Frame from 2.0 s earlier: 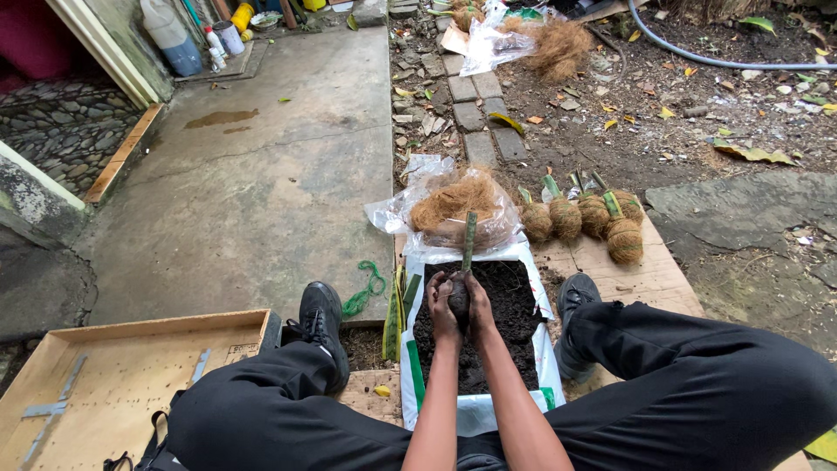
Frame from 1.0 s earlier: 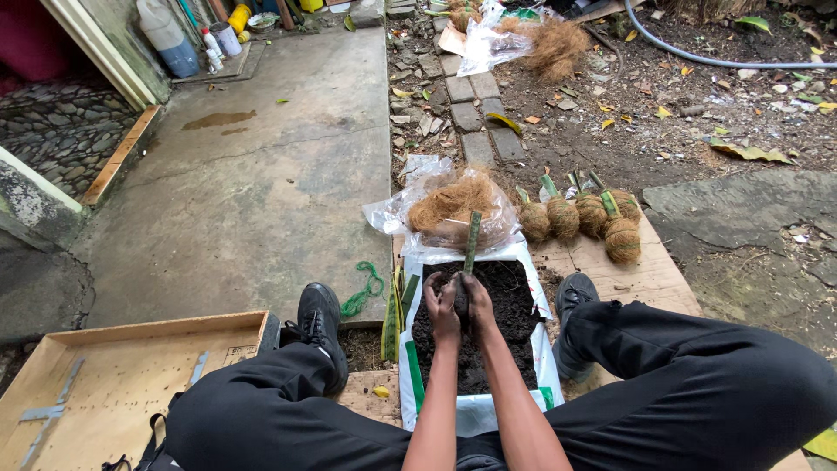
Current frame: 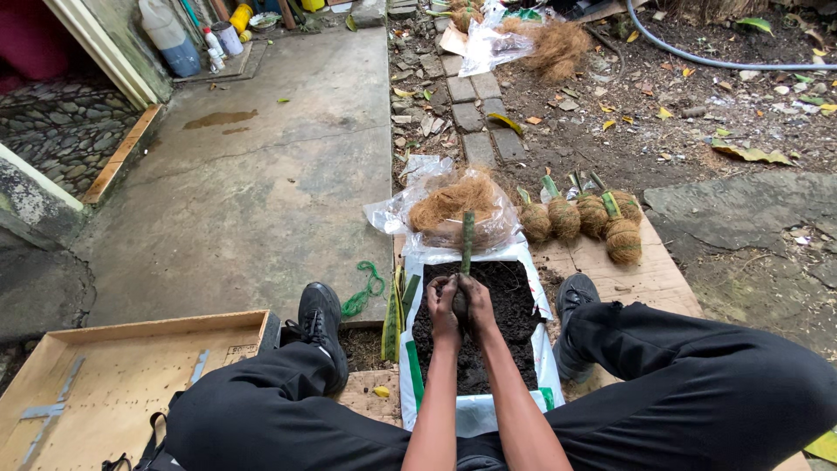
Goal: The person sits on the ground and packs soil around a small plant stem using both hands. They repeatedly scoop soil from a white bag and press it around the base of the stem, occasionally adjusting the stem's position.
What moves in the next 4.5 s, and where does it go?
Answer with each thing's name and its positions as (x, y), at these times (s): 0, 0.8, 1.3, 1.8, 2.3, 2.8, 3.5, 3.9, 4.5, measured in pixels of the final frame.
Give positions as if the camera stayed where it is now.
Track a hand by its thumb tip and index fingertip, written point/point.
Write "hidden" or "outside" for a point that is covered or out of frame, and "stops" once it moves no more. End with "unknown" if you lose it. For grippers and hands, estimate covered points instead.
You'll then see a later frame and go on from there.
left hand: (451, 283)/(448, 277) (448, 286)/(442, 276) (463, 286)/(446, 270) (453, 285)/(447, 272) (450, 287)/(436, 273) (467, 289)/(455, 273) stops
right hand: (462, 276)/(451, 279) (462, 276)/(447, 282) (469, 277)/(459, 276) (467, 277)/(457, 270) (470, 277)/(456, 268) (474, 274)/(463, 273) (472, 273)/(458, 274) (477, 275)/(465, 273) (483, 269)/(463, 271)

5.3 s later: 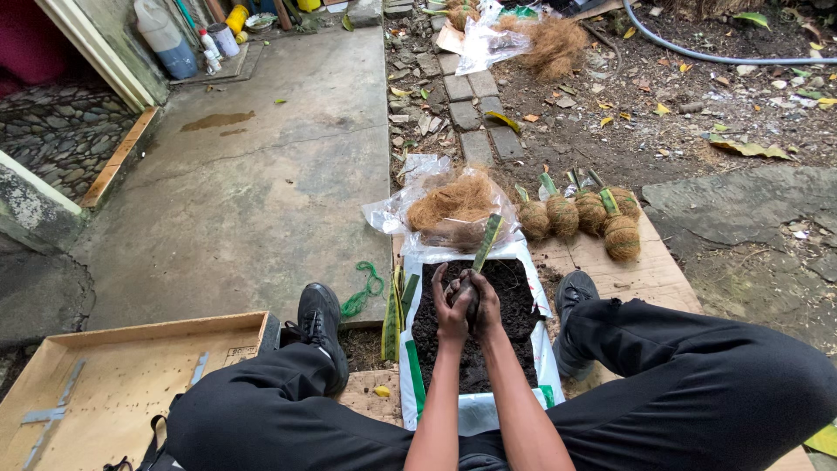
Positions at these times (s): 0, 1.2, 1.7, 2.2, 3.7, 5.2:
left hand: (467, 293)/(449, 265) (452, 286)/(449, 270) (465, 293)/(447, 270) (458, 286)/(447, 267) (451, 286)/(448, 269) (451, 286)/(453, 273)

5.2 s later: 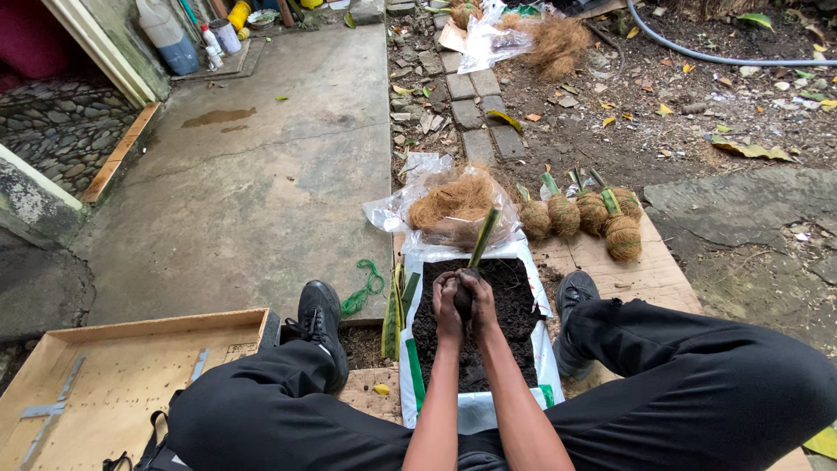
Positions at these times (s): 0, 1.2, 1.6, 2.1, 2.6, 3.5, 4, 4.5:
left hand: (453, 285)/(455, 273) (466, 289)/(453, 270) (471, 294)/(454, 268) (452, 284)/(450, 273) (459, 288)/(451, 271) (464, 295)/(451, 268) (455, 288)/(449, 268) (455, 285)/(450, 270)
right hand: (465, 275)/(458, 273) (483, 269)/(467, 271) (486, 268)/(470, 272) (472, 273)/(460, 272) (478, 268)/(464, 273) (475, 272)/(465, 277) stops

